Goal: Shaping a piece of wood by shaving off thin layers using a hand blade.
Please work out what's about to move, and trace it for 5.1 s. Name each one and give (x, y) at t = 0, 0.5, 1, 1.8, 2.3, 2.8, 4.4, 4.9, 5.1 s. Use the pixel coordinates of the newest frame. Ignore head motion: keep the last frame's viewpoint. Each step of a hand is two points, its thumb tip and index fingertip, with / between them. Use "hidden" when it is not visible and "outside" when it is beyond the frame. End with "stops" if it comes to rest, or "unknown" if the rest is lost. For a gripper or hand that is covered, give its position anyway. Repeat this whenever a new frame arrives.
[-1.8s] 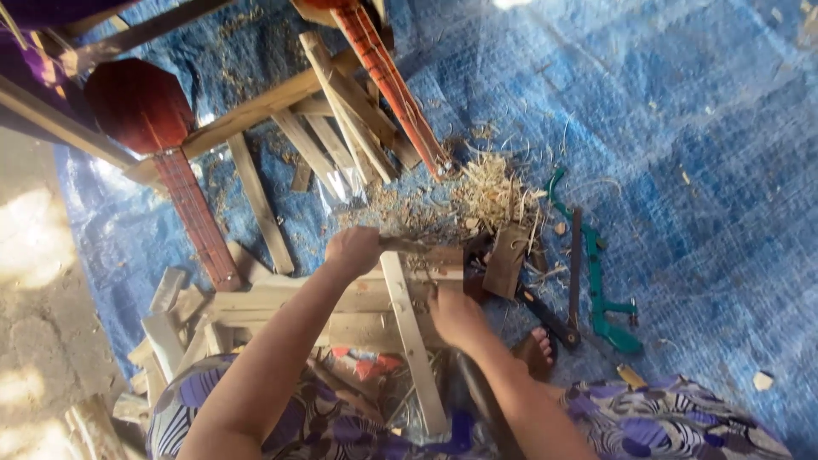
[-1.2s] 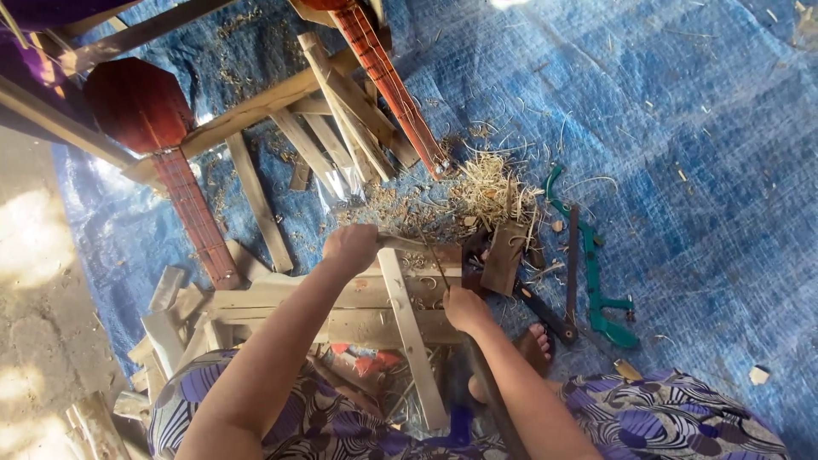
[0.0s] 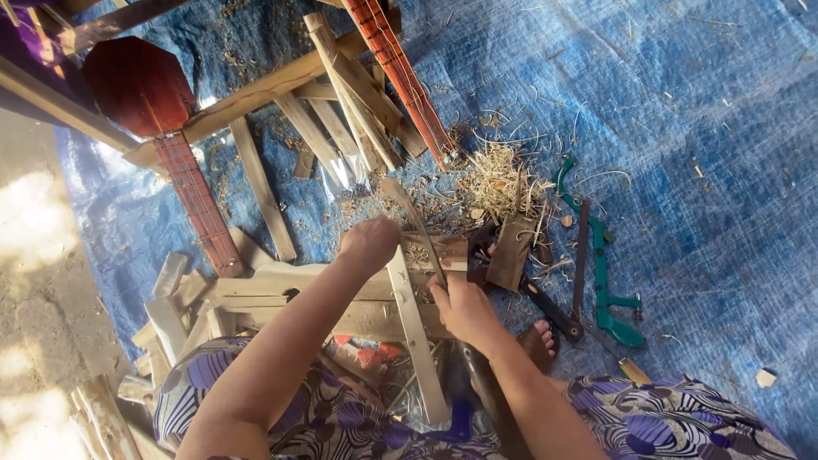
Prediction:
long-handled hooked blade: (467, 348) (459, 353) (468, 340) (468, 343) (473, 348) (485, 332) (419, 359) stops
tan tapered wooden slat: (401, 236) (400, 236) (405, 230) (385, 224) (392, 227) (401, 206) (354, 276) (365, 278) (362, 264)
left hand: (387, 241)/(385, 243) (383, 238)/(382, 241) (404, 244)/(387, 237) (358, 224)/(356, 223) (377, 219)/(366, 226) (399, 202)/(389, 195) (337, 259)/(345, 247) (350, 265)/(356, 256) (353, 261)/(353, 255)
right hand: (434, 286)/(438, 292) (433, 294)/(439, 295) (450, 290)/(453, 296) (444, 294)/(447, 299) (443, 297)/(448, 297) (459, 285)/(456, 284) unknown

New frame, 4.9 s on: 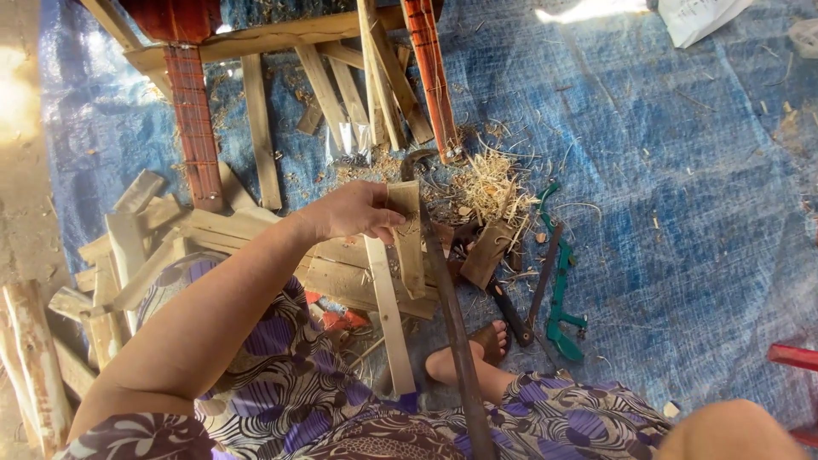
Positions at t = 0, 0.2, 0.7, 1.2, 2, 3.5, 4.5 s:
long-handled hooked blade: (454, 322) (454, 322) (471, 303) (475, 291) (459, 313) (456, 298) (456, 302)
tan tapered wooden slat: (408, 238) (403, 225) (416, 211) (418, 222) (415, 220) (416, 211) (413, 209)
left hand: (400, 221)/(401, 215) (398, 219)/(394, 215) (415, 220)/(407, 212) (419, 233)/(409, 231) (415, 228)/(406, 231) (407, 216)/(397, 223) (405, 219)/(399, 225)

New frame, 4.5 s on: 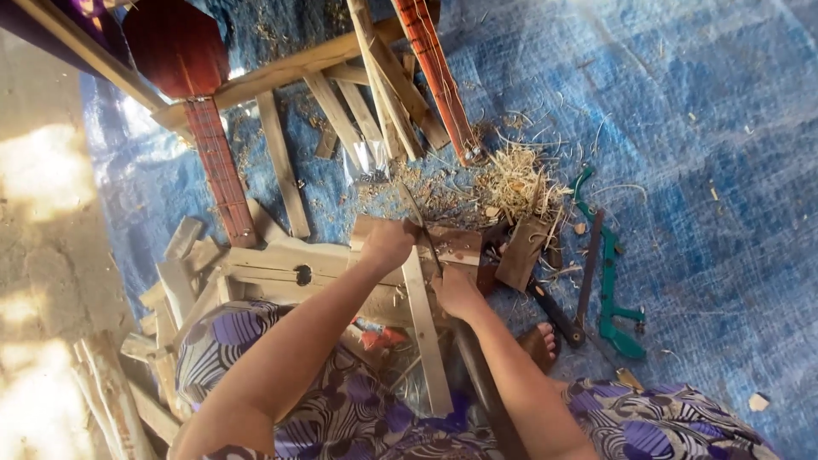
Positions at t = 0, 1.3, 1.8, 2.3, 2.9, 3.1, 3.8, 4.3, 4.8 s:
long-handled hooked blade: (460, 330) (464, 301) (464, 301) (464, 301) (496, 338) (490, 348) (470, 371) (471, 368) (470, 346)
tan tapered wooden slat: (413, 231) (349, 235) (372, 315) (379, 360) stops
long pale wooden slat: (426, 331) (426, 331) (431, 312) (409, 278) (412, 227) (410, 234) (405, 241) (401, 239) (397, 234)
left hand: (408, 242)/(404, 248) (345, 226)/(341, 224) (367, 291)/(366, 280) (436, 296)/(435, 238) (411, 228)/(412, 212) (413, 236)/(403, 238) (412, 250)/(400, 254) (404, 250)/(392, 259) (391, 243)/(389, 252)
right hand: (432, 285)/(435, 292) (416, 294)/(435, 258) (420, 297)/(437, 255) (455, 239)/(447, 248) (467, 270)/(462, 292) (455, 291)/(446, 295) (426, 299)/(429, 305) (422, 296)/(430, 301) (434, 283)/(434, 286)

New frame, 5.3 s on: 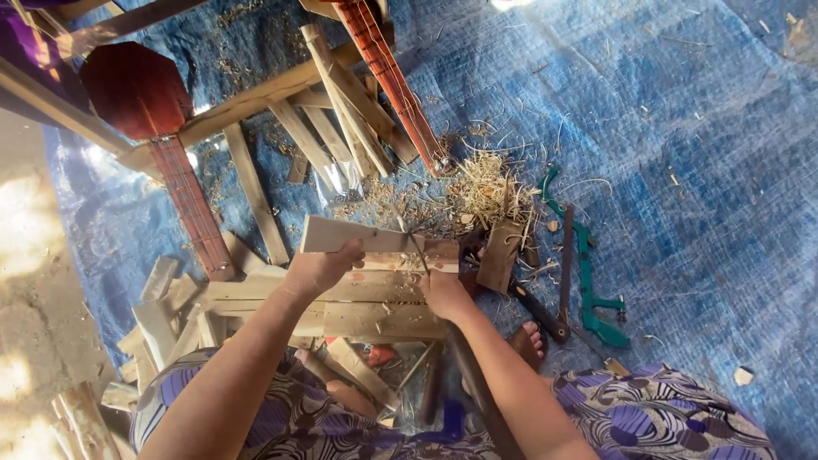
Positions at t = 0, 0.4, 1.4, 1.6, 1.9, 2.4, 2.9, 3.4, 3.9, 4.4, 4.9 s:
long-handled hooked blade: (452, 335) (459, 331) (460, 333) (455, 342) (443, 348) (440, 347) (442, 349) (443, 348) (440, 357) (443, 343) (439, 340)
long pale wooden slat: (363, 238) (362, 237) (357, 232) (349, 231) (343, 217) (344, 216) (345, 222) (341, 218) (342, 227) (339, 227) (331, 219)
left hand: (361, 245)/(359, 252) (360, 244)/(358, 253) (359, 235)/(357, 244) (366, 238)/(366, 233) (365, 218)/(348, 213) (363, 215)/(344, 215) (363, 216)/(345, 216) (357, 220)/(345, 217) (362, 218)/(345, 220) (356, 223)/(342, 220) (350, 219)/(334, 218)
right hand: (427, 276)/(427, 291) (429, 280)/(432, 296) (439, 283)/(440, 300) (420, 288)/(415, 297) (409, 298)/(409, 301) (408, 298)/(405, 302) (408, 298)/(410, 303) (401, 298)/(411, 313) (403, 301)/(410, 314) (411, 294)/(410, 302) (409, 296)/(410, 302)

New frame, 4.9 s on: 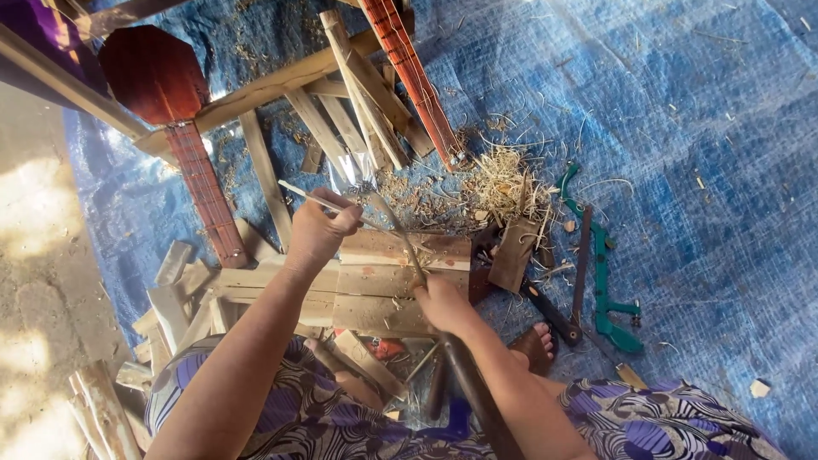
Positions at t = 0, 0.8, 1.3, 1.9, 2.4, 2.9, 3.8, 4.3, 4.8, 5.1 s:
left hand: (363, 213)/(346, 211) (353, 210)/(341, 211) (358, 209)/(344, 208) (353, 202)/(340, 205) (353, 198)/(338, 204) (353, 199)/(342, 202) (348, 201)/(338, 203) stops

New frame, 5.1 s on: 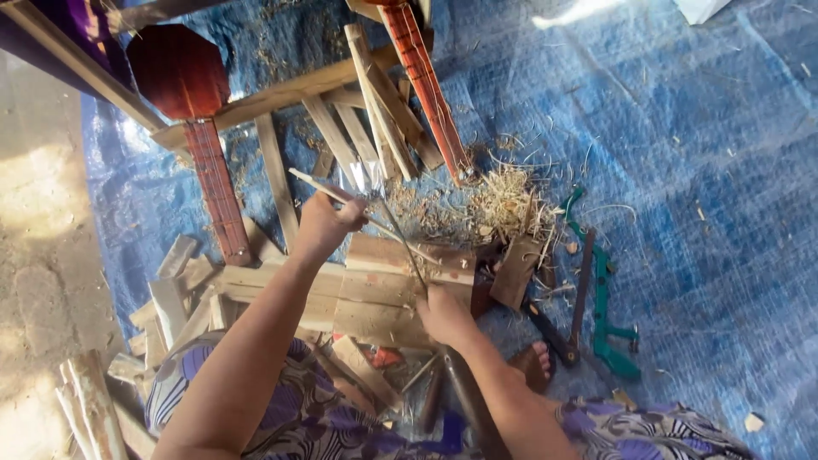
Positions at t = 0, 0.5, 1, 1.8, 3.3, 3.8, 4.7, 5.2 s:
long pale wooden slat: (363, 216) (362, 211) (361, 205) (354, 206) (375, 230) stops
left hand: (362, 196)/(353, 197) (362, 195)/(351, 196) (362, 195)/(350, 197) (354, 183)/(348, 204) (381, 227)/(377, 240) (378, 227)/(370, 236) (378, 227)/(369, 249) (378, 228)/(369, 253)
right hand: (420, 293)/(419, 301) (416, 294)/(420, 305) (411, 296)/(421, 313) (416, 294)/(421, 309) (441, 291)/(438, 311) (426, 291)/(419, 295) stops

